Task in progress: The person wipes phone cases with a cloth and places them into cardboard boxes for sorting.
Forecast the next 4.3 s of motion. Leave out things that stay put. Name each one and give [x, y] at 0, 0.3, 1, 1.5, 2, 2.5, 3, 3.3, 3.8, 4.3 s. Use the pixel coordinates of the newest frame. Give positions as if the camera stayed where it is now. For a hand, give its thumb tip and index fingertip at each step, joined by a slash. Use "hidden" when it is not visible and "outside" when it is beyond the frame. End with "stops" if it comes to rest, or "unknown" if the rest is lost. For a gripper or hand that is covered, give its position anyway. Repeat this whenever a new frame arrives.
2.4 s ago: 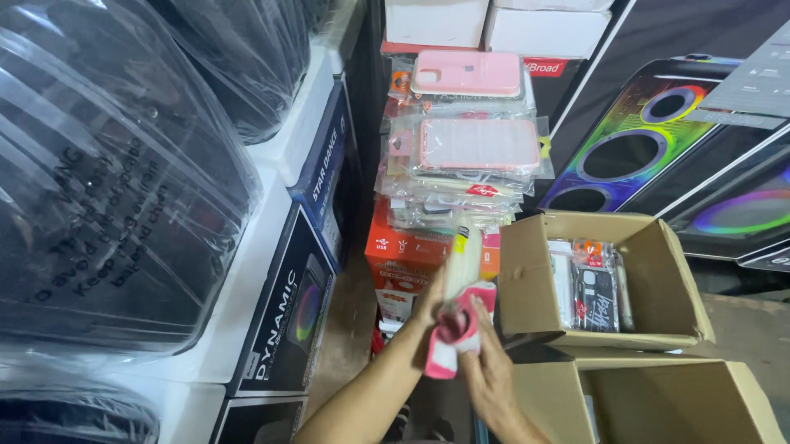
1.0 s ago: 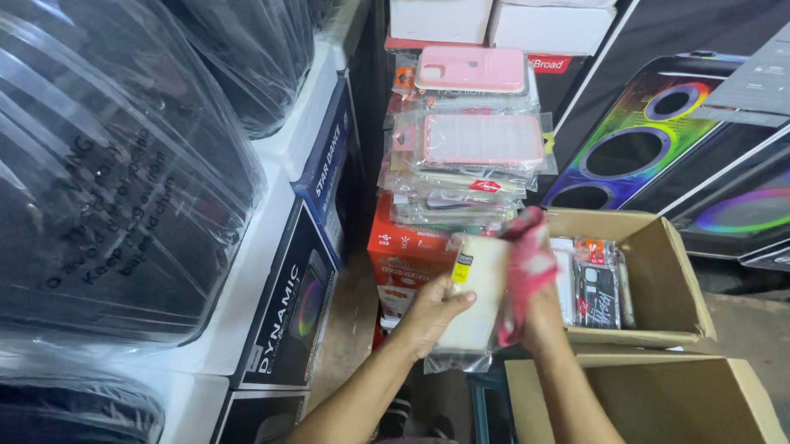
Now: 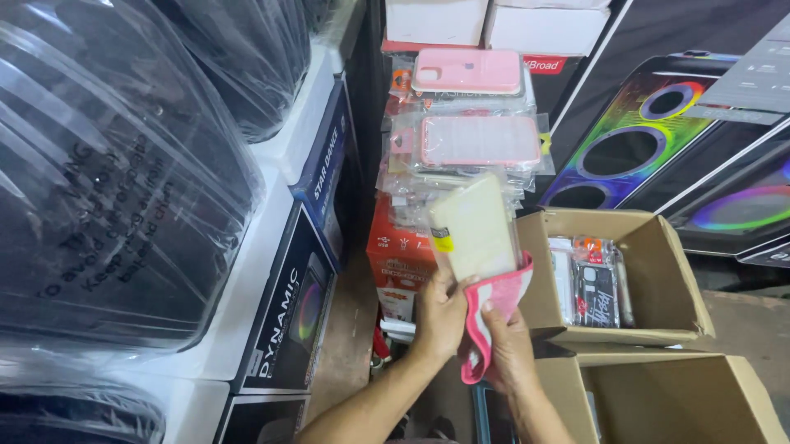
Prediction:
pink and white striped cloth: [494, 308] [503, 317] [528, 296] [566, 266] [506, 297] [490, 282] [468, 295] [458, 314] [473, 285] [534, 269]
cream phone case in plastic packaging: [476, 241] [429, 228] [452, 245] [498, 294] [496, 260] [481, 279] [487, 299] [467, 276] [473, 306] [479, 288]
left hand: [477, 279]/[477, 264] [452, 265]/[453, 252] [451, 277]/[457, 261] [479, 322]/[486, 297] [467, 303]/[449, 247] [452, 276]/[491, 281] [460, 290]/[491, 280] [433, 269]/[475, 278] [454, 286]/[484, 286] [464, 281]/[475, 270]
right hand: [489, 302]/[485, 286] [503, 312]/[503, 299] [533, 286]/[523, 278] [572, 254]/[542, 242] [505, 297]/[502, 287] [484, 298]/[487, 268] [456, 302]/[470, 254] [473, 327]/[472, 296] [471, 285]/[490, 248] [495, 293]/[511, 264]

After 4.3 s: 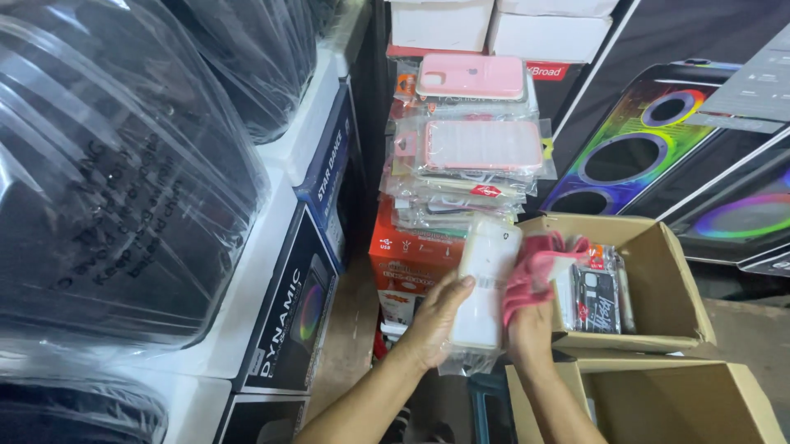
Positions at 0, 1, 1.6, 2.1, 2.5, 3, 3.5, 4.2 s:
pink and white striped cloth: [538, 274] [475, 314] [462, 302] [463, 326] [525, 272] [498, 298] [492, 336] [492, 285]
cream phone case in plastic packaging: [483, 291] [460, 270] [469, 316] [460, 273] [479, 307] [470, 288] [462, 281] [478, 321]
left hand: [469, 284]/[479, 273] [445, 264]/[459, 247] [453, 285]/[485, 281] [427, 259]/[474, 261] [471, 289]/[488, 287] [466, 282]/[468, 276] [449, 272]/[455, 259] [467, 305]/[474, 282]
right hand: [499, 296]/[515, 268] [476, 319]/[473, 302] [451, 315]/[456, 272] [458, 337]/[462, 300] [527, 279]/[517, 262] [501, 296]/[493, 282] [493, 329]/[488, 309] [488, 298]/[493, 254]

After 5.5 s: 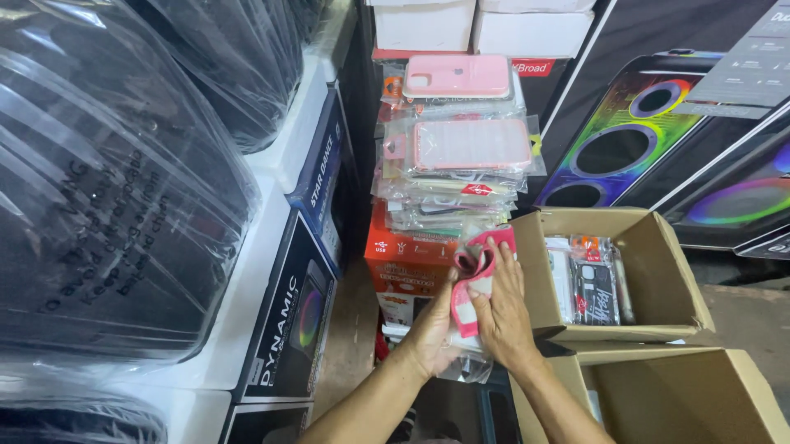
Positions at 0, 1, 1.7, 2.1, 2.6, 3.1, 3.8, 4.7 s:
pink and white striped cloth: [478, 279] [479, 322] [567, 328] [584, 331] [581, 327] [588, 340] [570, 336] [610, 259]
cream phone case in plastic packaging: [473, 308] [451, 290] [482, 310] [517, 318] [712, 417] hidden hidden hidden
pink phone case with ring in plastic packaging: [470, 144] [470, 144] [470, 144] [470, 144] [470, 144] [470, 144] [475, 151] [541, 267]
left hand: [445, 273]/[489, 274] [434, 275]/[454, 267] [476, 303]/[486, 290] [511, 314]/[516, 296] [582, 366]/[588, 358] [577, 372]/[585, 363] [498, 200]/[517, 164] [516, 251]/[531, 231]
right hand: [470, 290]/[476, 254] [496, 338]/[482, 296] [553, 334]/[574, 309] [580, 327]/[580, 309] [740, 418]/[744, 428] [686, 406]/[689, 390] [558, 334]/[550, 314] [602, 264]/[613, 234]

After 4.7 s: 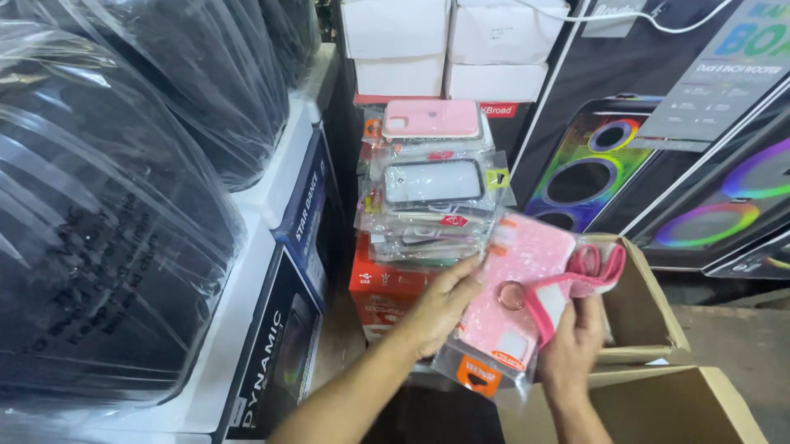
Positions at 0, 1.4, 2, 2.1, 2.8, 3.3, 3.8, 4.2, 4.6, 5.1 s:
pink and white striped cloth: [570, 286] [479, 331] [492, 325] [511, 293] [545, 315] [493, 315] [471, 318] [456, 352] [466, 345] [478, 343]
pink phone case with ring in plastic packaging: [511, 296] [488, 317] [491, 332] [491, 347] [492, 342] [474, 358] [469, 346] [463, 309] [466, 311] [464, 283]
left hand: [482, 282]/[495, 262] [463, 285]/[512, 296] [465, 312]/[503, 305] [473, 314]/[511, 308] [491, 331]/[469, 279] [472, 300]/[507, 304] [465, 303]/[493, 295] [441, 275]/[485, 286] [446, 280]/[482, 283] [444, 284]/[472, 281]
right hand: [563, 291]/[571, 262] [474, 347]/[468, 316] [474, 328]/[469, 295] [493, 299]/[492, 269] [541, 306]/[525, 287] [495, 318]/[503, 285] [463, 319]/[464, 283] [445, 365]/[454, 322] [462, 346]/[473, 307] [475, 349]/[504, 311]

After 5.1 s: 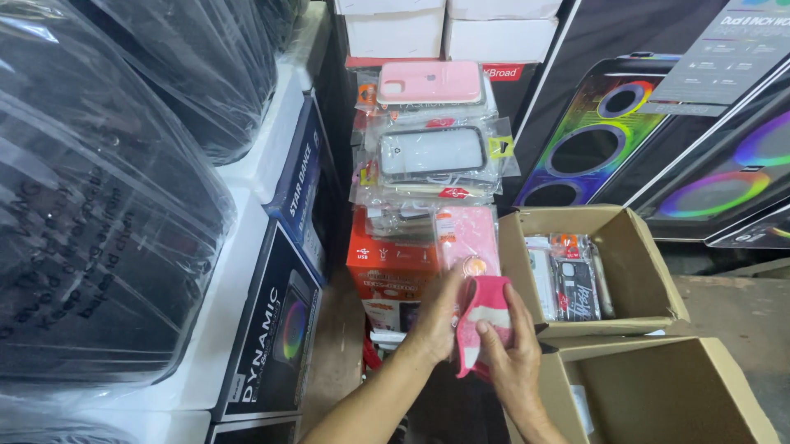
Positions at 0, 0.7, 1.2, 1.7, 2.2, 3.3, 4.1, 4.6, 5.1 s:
pink and white striped cloth: [483, 321] [475, 317] [495, 296] [480, 307] [514, 272] [476, 320] [528, 279] [488, 337] [475, 328]
pink phone case with ring in plastic packaging: [468, 259] [440, 254] [460, 269] [470, 270] [478, 302] [478, 290] [478, 309] [475, 288] [478, 277]
left hand: [448, 262]/[476, 258] [433, 271]/[459, 265] [464, 294]/[469, 277] [455, 275]/[469, 258] [458, 282]/[475, 269] [454, 264]/[497, 273] [479, 288]/[487, 278] [463, 270]/[455, 250] [465, 271]/[491, 279]
right hand: [479, 328]/[510, 289] [481, 331]/[482, 295] [510, 296]/[521, 263] [486, 305]/[490, 270] [524, 252]/[526, 227] [481, 319]/[485, 280] [539, 260]/[528, 246] [499, 320]/[491, 304] [482, 326]/[481, 301]

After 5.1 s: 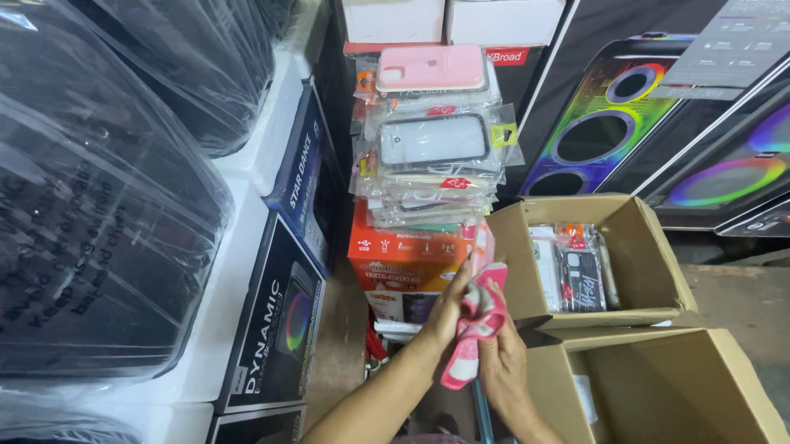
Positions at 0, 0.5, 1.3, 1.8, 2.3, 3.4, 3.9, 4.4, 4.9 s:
pink and white striped cloth: [476, 323] [474, 318] [632, 344] outside outside [506, 281] [539, 269] [512, 302] [513, 306]
pink phone case with ring in plastic packaging: [479, 271] [479, 278] [556, 332] [683, 374] [606, 405] stops
black-rimmed clear phone case in plastic packaging: [432, 139] [432, 139] [432, 139] [432, 139] [432, 139] [456, 150] [507, 149] [509, 251] [510, 272]
left hand: [466, 265]/[492, 273] [451, 260]/[490, 266] [557, 311]/[566, 291] [668, 356]/[689, 330] [643, 366]/[659, 354] [444, 180]/[460, 155] [479, 200]/[471, 187] [494, 258]/[517, 259] [483, 288]/[522, 276]
right hand: [484, 321]/[482, 296] [479, 317]/[478, 283] [647, 319]/[637, 307] outside outside/[774, 433] [521, 260]/[510, 247] [557, 255]/[549, 242] [519, 303]/[524, 269] [508, 308]/[504, 273]

